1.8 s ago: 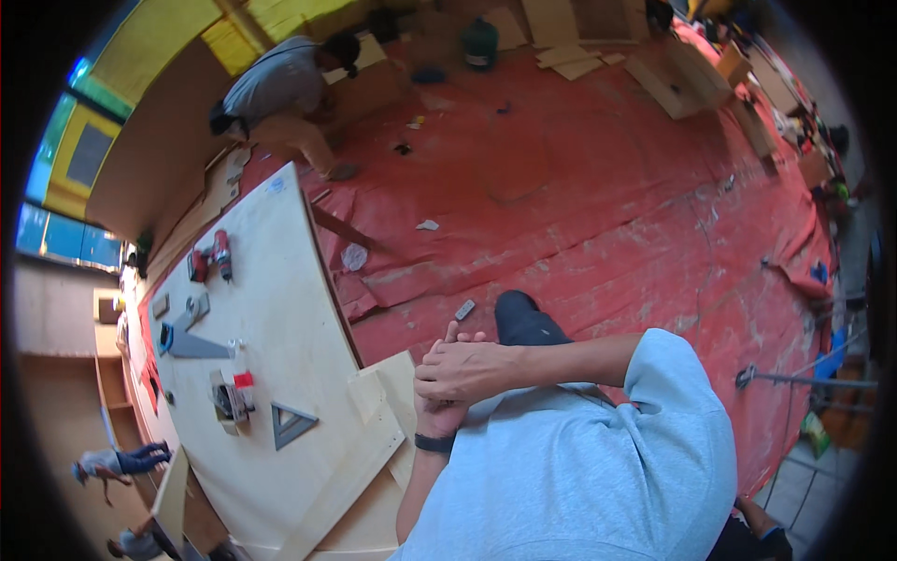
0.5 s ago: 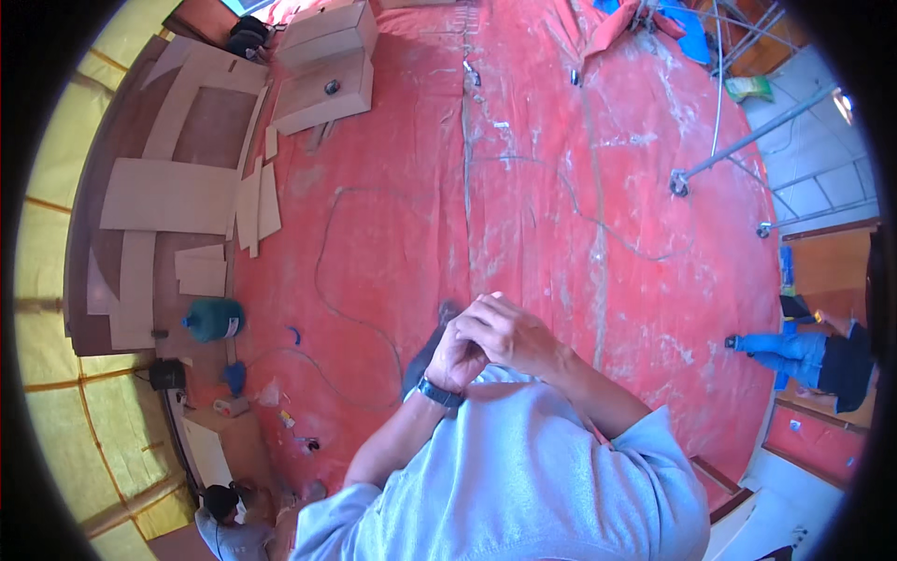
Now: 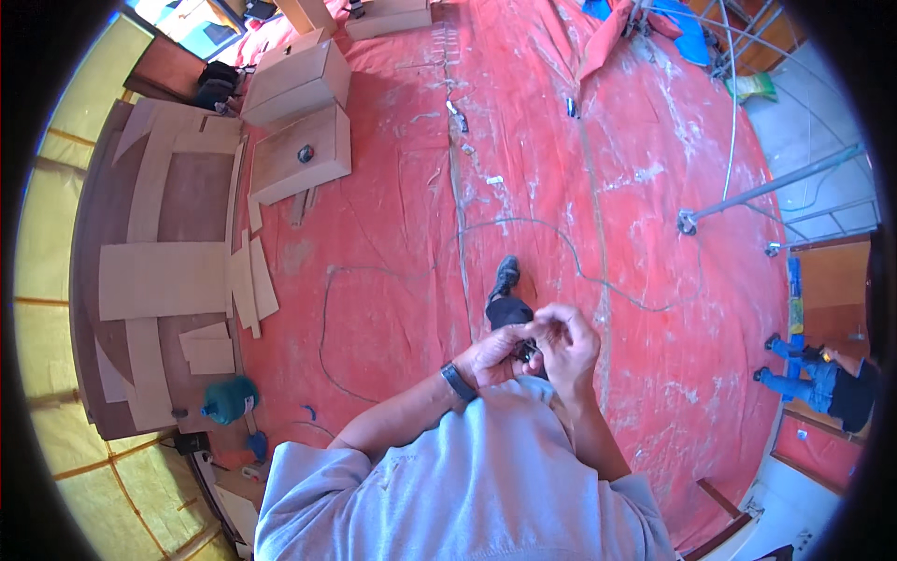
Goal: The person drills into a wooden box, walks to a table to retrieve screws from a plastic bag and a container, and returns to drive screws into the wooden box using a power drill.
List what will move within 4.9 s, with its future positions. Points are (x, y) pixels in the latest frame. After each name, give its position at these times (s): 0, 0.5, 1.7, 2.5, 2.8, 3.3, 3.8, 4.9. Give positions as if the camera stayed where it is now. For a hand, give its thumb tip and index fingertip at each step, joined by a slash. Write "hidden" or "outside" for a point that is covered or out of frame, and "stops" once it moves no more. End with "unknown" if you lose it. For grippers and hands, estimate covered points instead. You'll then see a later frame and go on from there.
handful of black screws: (526, 351) (522, 91) outside outside outside outside hidden hidden
single black screw: hidden (540, 56) outside outside outside outside outside hidden
left hand: (533, 320)/(544, 331) (517, 74)/(539, 76) outside outside outside outside outside outside
right hand: (533, 320)/(543, 314) (556, 56)/(558, 50) outside outside outside outside outside outside

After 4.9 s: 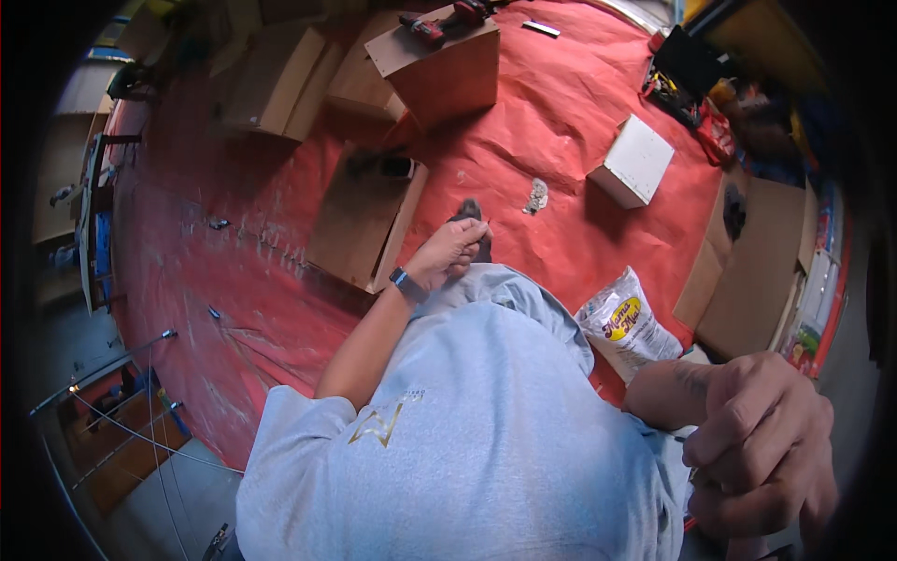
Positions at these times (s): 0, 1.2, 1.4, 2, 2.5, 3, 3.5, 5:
red cordless drill: (448, 22) (448, 22) (448, 22) (448, 22) (448, 22) (448, 22) (451, 45) (607, 98)
handful of black screws: hidden hidden hidden outside hidden hidden hidden (385, 23)
left hand: (483, 223)/(487, 239) outside outside outside outside (374, 30)/(377, 33) (353, 103)/(361, 101) (381, 17)/(388, 16)
right hand: (709, 544)/(737, 504) outside outside outside outside (440, 21)/(434, 18) (459, 53)/(444, 41) (609, 107)/(614, 114)

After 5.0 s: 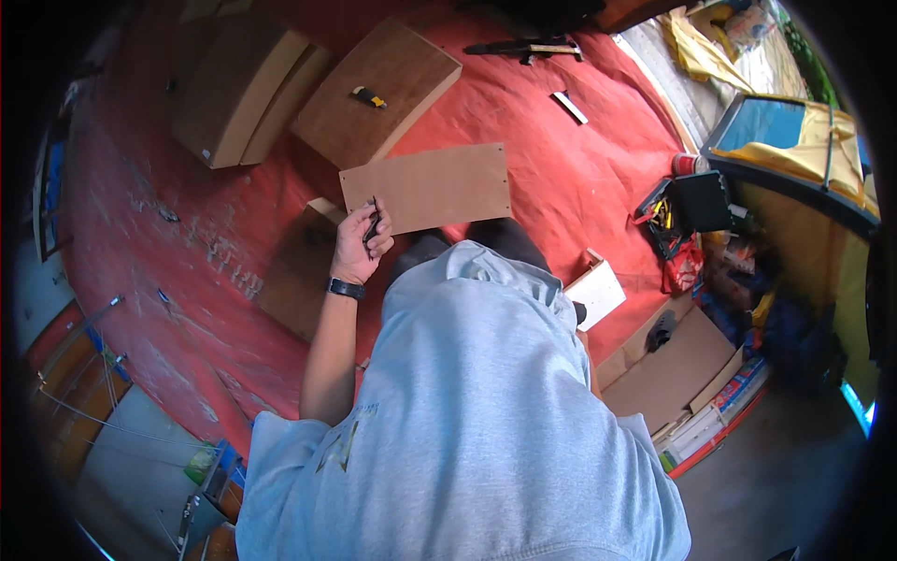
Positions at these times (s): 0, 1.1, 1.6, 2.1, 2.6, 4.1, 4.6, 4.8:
open plywood box: (428, 188) (428, 188) (428, 188) (428, 188) (428, 188) (423, 206) (447, 203) (456, 236)
red cordless drill: (577, 313) (607, 263) (615, 262) (616, 204) (491, 92) (409, 73) stops
handful of black screws: (371, 229) (421, 303) (415, 310) hidden hidden hidden hidden hidden
left hand: (369, 206)/(380, 207) (392, 276)/(412, 296) (396, 276)/(408, 294) (401, 292)/(423, 303) (496, 253)/(494, 260) (481, 230)/(487, 235) (498, 265)/(508, 261) (505, 309)/(518, 298)
right hand: (571, 328)/(573, 327) (592, 272)/(593, 269) (605, 272)/(609, 271) (621, 220)/(624, 207) (505, 105)/(496, 92) (416, 142)/(411, 143) (416, 181)/(406, 182) (447, 210)/(435, 208)

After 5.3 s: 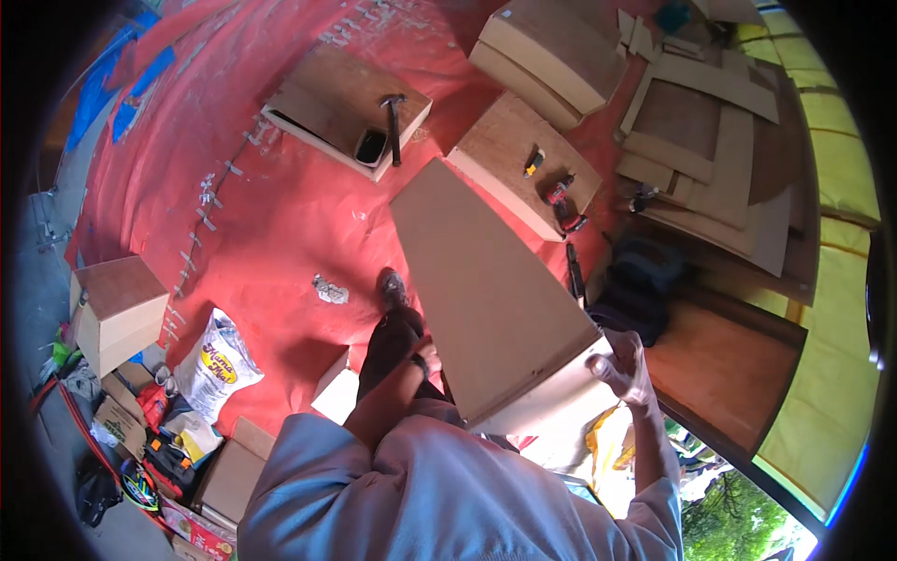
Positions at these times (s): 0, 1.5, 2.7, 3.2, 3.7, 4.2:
open plywood box: (502, 309) (471, 196) (472, 257) (462, 250) stops
red cordless drill: (562, 205) (562, 205) (562, 205) (562, 205) (553, 204) (594, 219)
left hand: (440, 324)/(450, 332) (449, 254)/(456, 248) (361, 321)/(370, 324) (457, 290)/(463, 283) (527, 324)/(523, 327) (540, 318)/(534, 323)
right hand: (587, 362)/(585, 354) (570, 235)/(542, 189) (505, 230)/(503, 238) (504, 228)/(497, 232) (548, 219)/(561, 204) (583, 223)/(583, 221)

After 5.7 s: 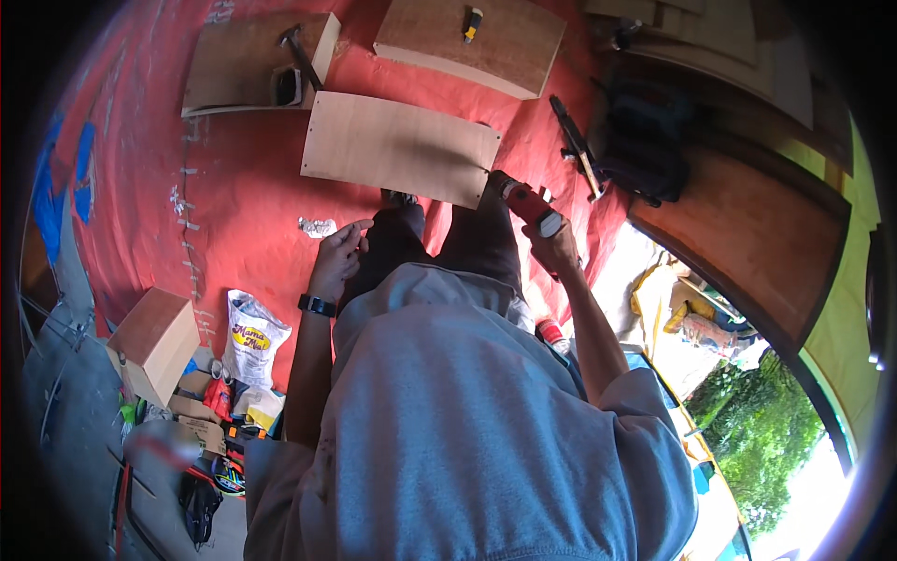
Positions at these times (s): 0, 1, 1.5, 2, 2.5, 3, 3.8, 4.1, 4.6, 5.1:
red cordless drill: (535, 216) (532, 193) (535, 199) (530, 199) (529, 200) (526, 199) (527, 205) (505, 203) (510, 217) (511, 231)
single black screw: hidden hidden hidden (482, 172) (482, 172) (484, 176) (486, 177) (463, 168) (419, 154) (419, 154)
left hand: (356, 229)/(369, 222) (372, 187)/(370, 145) (375, 186)/(375, 147) (377, 185)/(376, 147) (420, 191)/(424, 171) (485, 186)/(490, 197) (489, 181)/(494, 185) (446, 166)/(456, 173) (421, 176)/(432, 174) (430, 177)/(445, 175)
right hand: (525, 229)/(534, 218) (534, 199)/(537, 188) (537, 206)/(540, 194) (541, 210)/(544, 196) (535, 216)/(542, 200) (532, 220)/(540, 203) (543, 229)/(545, 210) (521, 230)/(522, 208) (524, 244)/(522, 219) (517, 257)/(517, 229)

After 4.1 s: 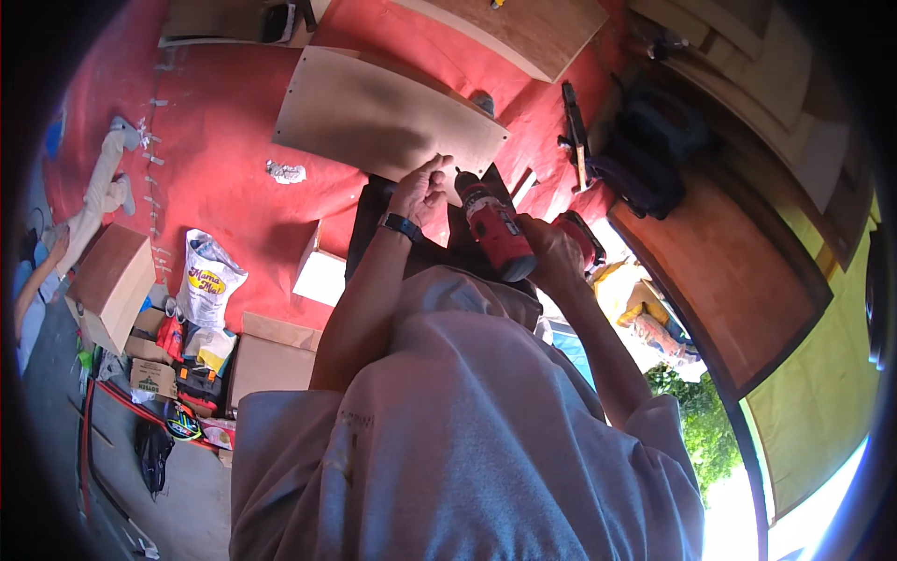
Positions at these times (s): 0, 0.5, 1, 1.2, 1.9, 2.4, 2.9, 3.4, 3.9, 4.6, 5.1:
red cordless drill: (502, 231) (504, 243) (501, 262) (501, 266) (498, 278) (503, 276) (508, 276) (500, 275) (506, 271) (511, 249) (515, 236)
single black screw: (459, 161) (415, 139) stops
single black screw: hidden hidden hidden hidden (451, 166) (450, 169) (461, 179) (461, 178) (473, 179) (476, 170) hidden
left hand: (440, 153)/(450, 161) (410, 159)/(423, 157) (421, 169)/(439, 166) (424, 168)/(441, 170) (445, 166)/(451, 172) (447, 159)/(452, 166) (459, 163)/(461, 174) (458, 167)/(461, 181) (470, 180)/(479, 186) (479, 175)/(488, 176) (484, 174)/(489, 175)
right hand: (509, 252)/(516, 227) (508, 264)/(512, 238) (499, 282)/(505, 251) (497, 287)/(504, 258) (495, 295)/(502, 279) (499, 292)/(510, 280) (503, 291)/(514, 279) (497, 288)/(510, 270) (498, 291)/(515, 258) (509, 266)/(520, 232) (508, 259)/(520, 235)

